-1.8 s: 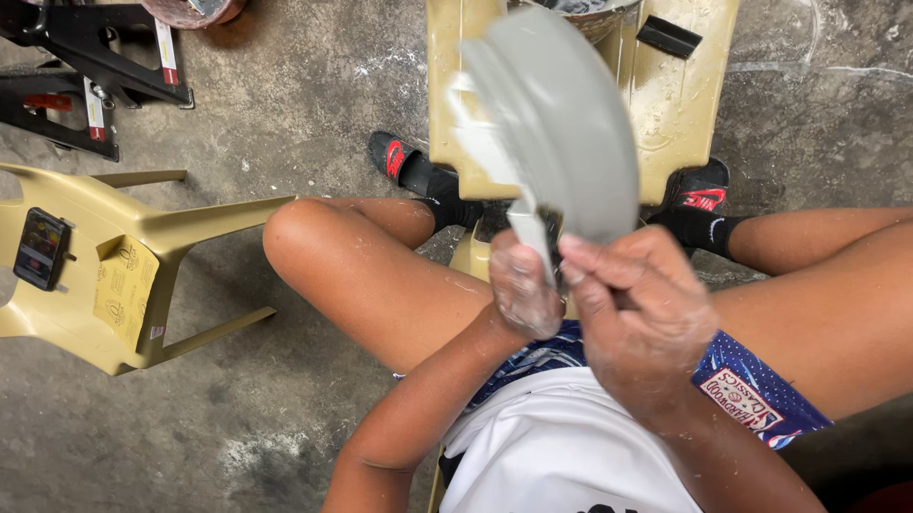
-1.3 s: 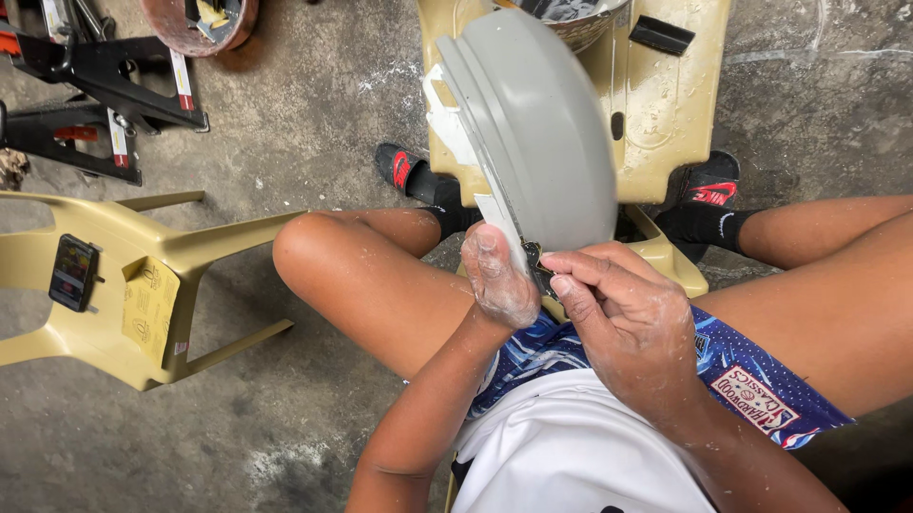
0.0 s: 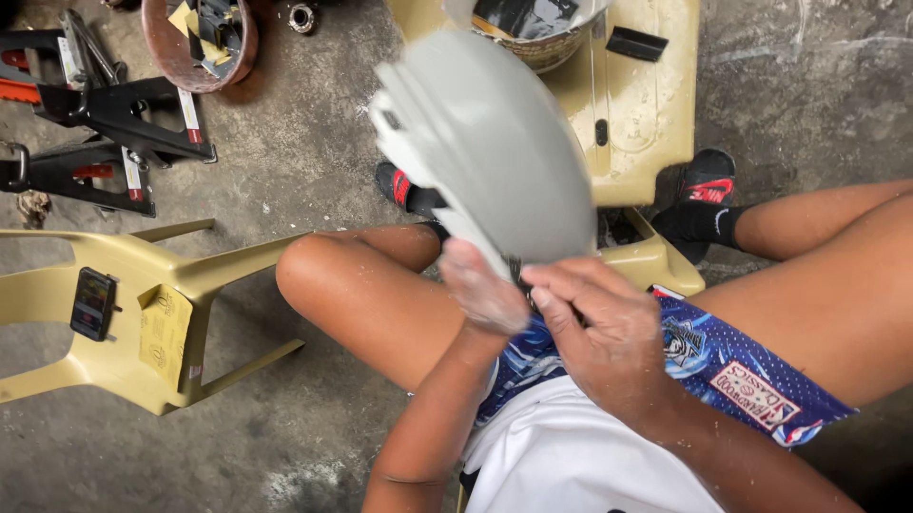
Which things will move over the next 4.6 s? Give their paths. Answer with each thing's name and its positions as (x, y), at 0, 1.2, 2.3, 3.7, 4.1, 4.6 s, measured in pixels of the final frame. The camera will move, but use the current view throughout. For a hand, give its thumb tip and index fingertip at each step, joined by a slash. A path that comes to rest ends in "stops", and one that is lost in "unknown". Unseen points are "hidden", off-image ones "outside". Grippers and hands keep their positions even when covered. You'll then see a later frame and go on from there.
grey curved plastic cover: (488, 154) (523, 195) (554, 208) (513, 178) (510, 182) (517, 196)
yellow utility knife wrapped with black sandpaper: (522, 279) (596, 276) (591, 272) (602, 277) (605, 295) (573, 314)
left hand: (512, 250)/(501, 233) (560, 254)/(557, 250) (593, 288)/(594, 251) (587, 273)/(573, 260) (541, 329)/(493, 224) (451, 285)/(473, 222)
right hand: (549, 295)/(541, 276) (621, 279)/(605, 267) (623, 285)/(629, 269) (606, 311)/(618, 262) (616, 288)/(621, 270) (583, 319)/(591, 306)

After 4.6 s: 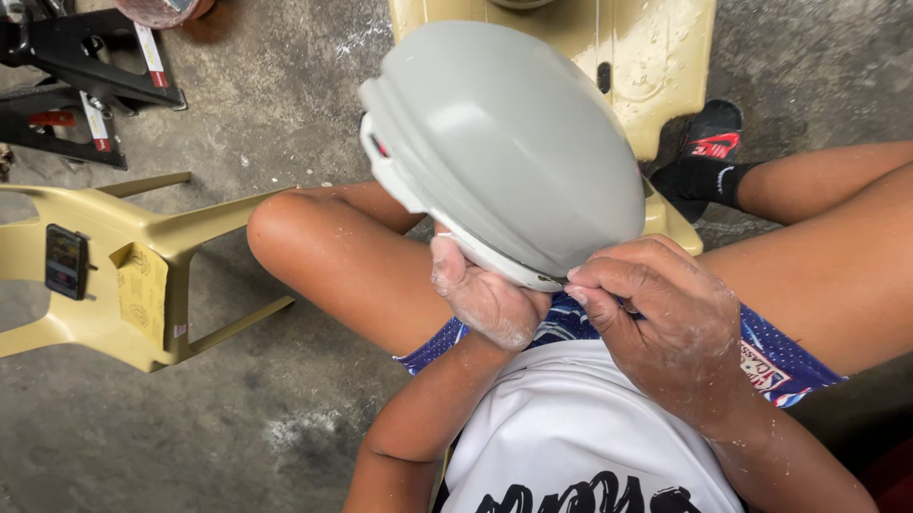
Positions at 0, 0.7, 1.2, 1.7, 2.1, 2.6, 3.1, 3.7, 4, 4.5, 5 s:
grey curved plastic cover: (506, 150) (487, 179) (461, 177) (466, 161) (464, 158) (432, 159) (500, 156) (485, 178) (512, 194) (525, 203) (509, 208)
yellow utility knife wrapped with black sandpaper: (562, 282) (549, 294) (550, 280) (542, 274) (528, 269) (525, 282) (528, 269) (542, 284) (537, 292) (583, 287) (578, 302)
left hand: (433, 249)/(458, 179) (408, 286)/(481, 216) (432, 279)/(504, 224) (472, 260)/(452, 188) (436, 252)/(441, 177) (344, 274)/(360, 160) (494, 271)/(481, 204) (542, 293)/(516, 222) (520, 315)/(535, 242) (459, 227)/(496, 183) (448, 264)/(491, 205)
right hand: (573, 288)/(583, 274) (571, 302)/(577, 286) (569, 287)/(575, 272) (554, 282)/(561, 267) (554, 279)/(552, 264) (552, 283)/(549, 271) (550, 275)/(554, 258) (552, 286)/(569, 268) (550, 288)/(558, 275) (585, 279)/(600, 273) (575, 310)/(596, 296)

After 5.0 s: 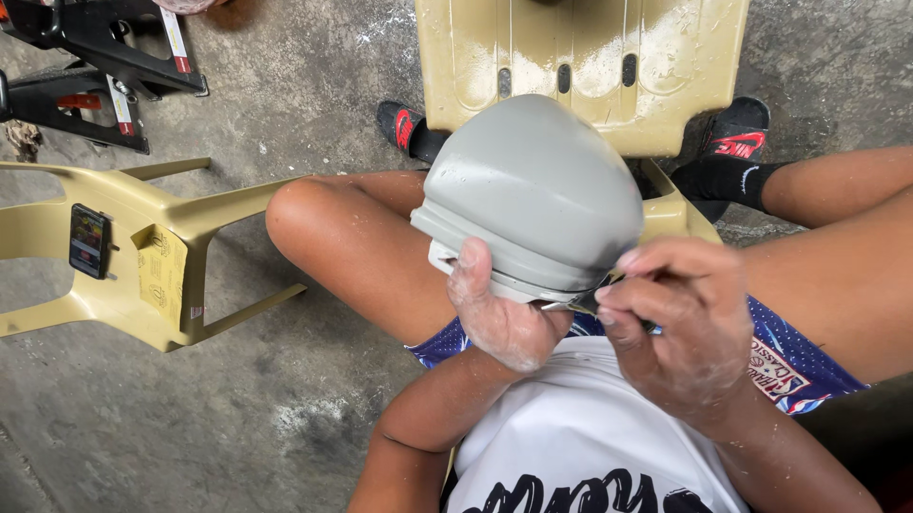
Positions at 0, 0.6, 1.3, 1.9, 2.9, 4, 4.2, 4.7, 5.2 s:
grey curved plastic cover: (531, 197) (517, 208) (494, 197) (478, 191) (487, 190) (536, 199) (549, 175) (517, 149) (497, 173)
yellow utility knife wrapped with black sandpaper: (599, 292) (573, 278) (562, 257) (554, 256) (552, 285) (555, 271) (583, 255) (590, 254) (591, 242)
left hand: (468, 250)/(512, 193) (524, 252)/(554, 230) (487, 224)/(521, 211) (455, 224)/(477, 189) (397, 265)/(473, 192) (490, 257)/(543, 213) (584, 264)/(570, 189) (610, 261)/(556, 183) (598, 250)/(582, 187)
right hand: (596, 300)/(618, 286) (585, 286)/(603, 276) (573, 267)/(587, 253) (561, 256)/(570, 246) (564, 277)/(570, 270) (571, 270)/(582, 259) (598, 263)/(614, 251) (606, 259)/(621, 247) (606, 248)/(619, 236)

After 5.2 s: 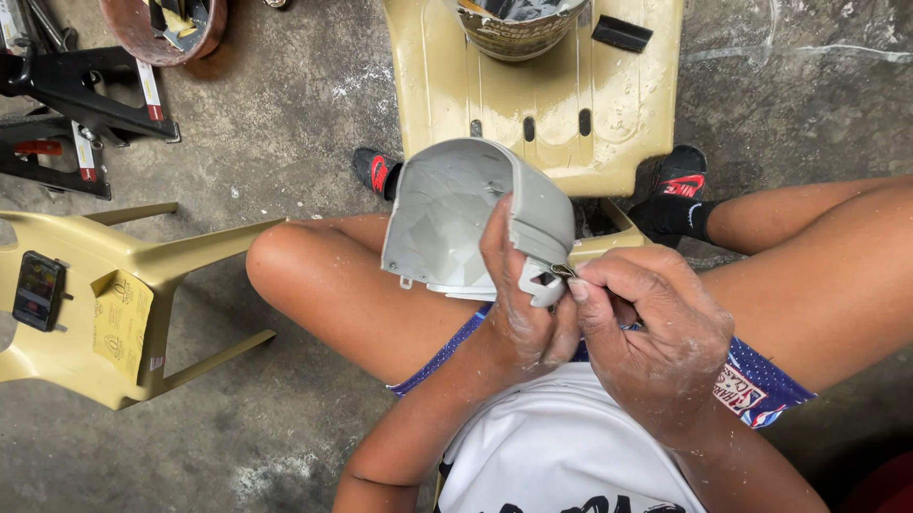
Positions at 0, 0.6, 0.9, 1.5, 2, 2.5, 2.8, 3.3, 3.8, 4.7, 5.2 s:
grey curved plastic cover: (478, 214) (510, 218) (501, 215) (525, 223) (520, 222) (556, 235) (572, 230) (523, 259) (509, 250) (500, 240) (493, 243)
yellow utility knife wrapped with black sandpaper: (566, 272) (564, 289) (564, 288) (563, 322) (576, 339) (609, 308) (674, 287) (711, 304) (709, 307) (688, 311) (747, 256)
left hand: (571, 281)/(554, 225) (582, 296)/(574, 227) (587, 293)/(567, 226) (582, 322)/(567, 257) (576, 337)/(559, 257) (584, 323)/(565, 248) (583, 300)/(560, 253) (634, 352)/(613, 280) (635, 359)/(618, 289) (622, 356)/(612, 287) (613, 335)/(588, 277)
right hand: (579, 277)/(590, 266) (581, 291)/(588, 280) (581, 291)/(591, 277) (574, 335)/(590, 319) (583, 352)/(596, 334) (618, 297)/(625, 294) (677, 277)/(698, 278) (695, 358)/(685, 319) (704, 363)/(676, 325) (670, 350)/(650, 334) (740, 255)/(750, 264)

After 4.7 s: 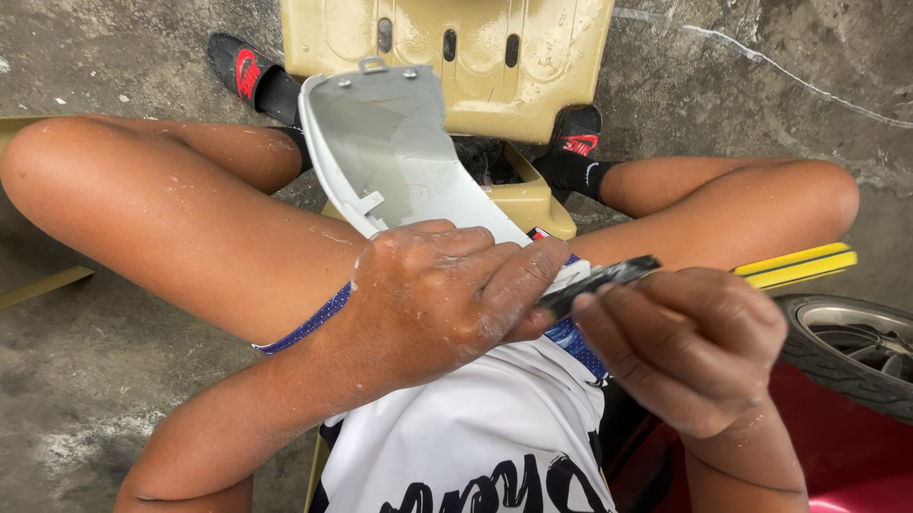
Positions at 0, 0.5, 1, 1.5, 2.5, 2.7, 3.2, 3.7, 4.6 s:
grey curved plastic cover: (417, 174) (408, 176) (423, 185) (443, 176) (473, 147) (483, 142) (482, 149) (490, 143) (493, 136)
yellow utility knife wrapped with black sandpaper: (621, 275) (679, 220) (612, 264) (590, 264) (553, 262) (555, 267) (564, 264) (571, 256) (579, 253)
left hand: (545, 321)/(547, 244) (541, 298)/(522, 230) (547, 306)/(531, 237) (539, 273)/(502, 226) (531, 267)/(533, 208) (537, 273)/(536, 208) (556, 275)/(546, 209) (559, 285)/(549, 211) (564, 281)/(556, 218)
right hand: (594, 315)/(580, 299) (672, 218)/(682, 228) (601, 306)/(593, 282) (637, 223)/(668, 223) (568, 254)/(580, 256) (571, 255)/(593, 247) (582, 254)/(596, 256) (575, 262)/(591, 261) (581, 260)/(594, 265)

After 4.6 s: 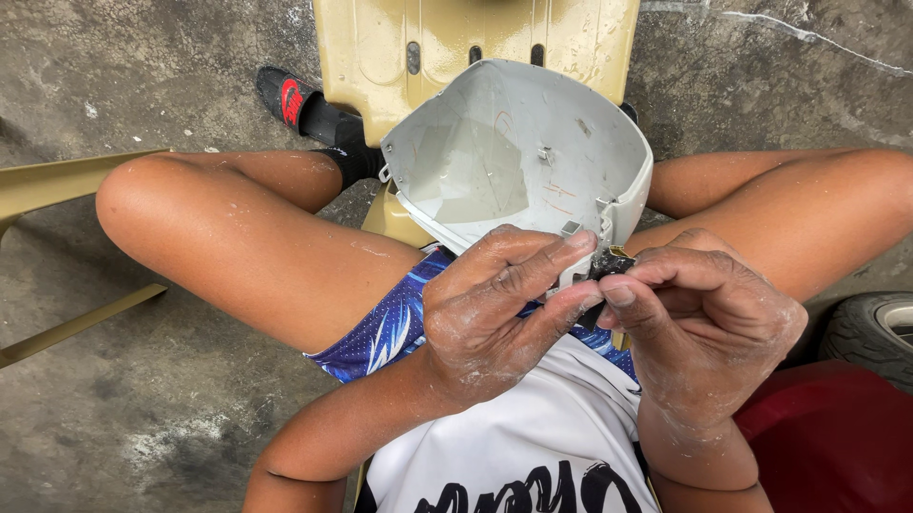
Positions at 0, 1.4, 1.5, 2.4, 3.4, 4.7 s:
grey curved plastic cover: (518, 157) (520, 158) (509, 156) (546, 166) (519, 193) (477, 184)
yellow utility knife wrapped with black sandpaper: (609, 264) (610, 265) (612, 263) (579, 270) (572, 288) (575, 256)
left hand: (594, 293)/(582, 233) (597, 292)/(582, 237) (596, 290)/(581, 235) (549, 263)/(550, 207) (483, 246)/(494, 204) (464, 258)/(466, 202)
right hand: (612, 272)/(626, 275) (605, 274)/(622, 278) (607, 271)/(623, 273) (579, 272)/(602, 272) (555, 303)/(575, 295) (559, 277)/(569, 268)

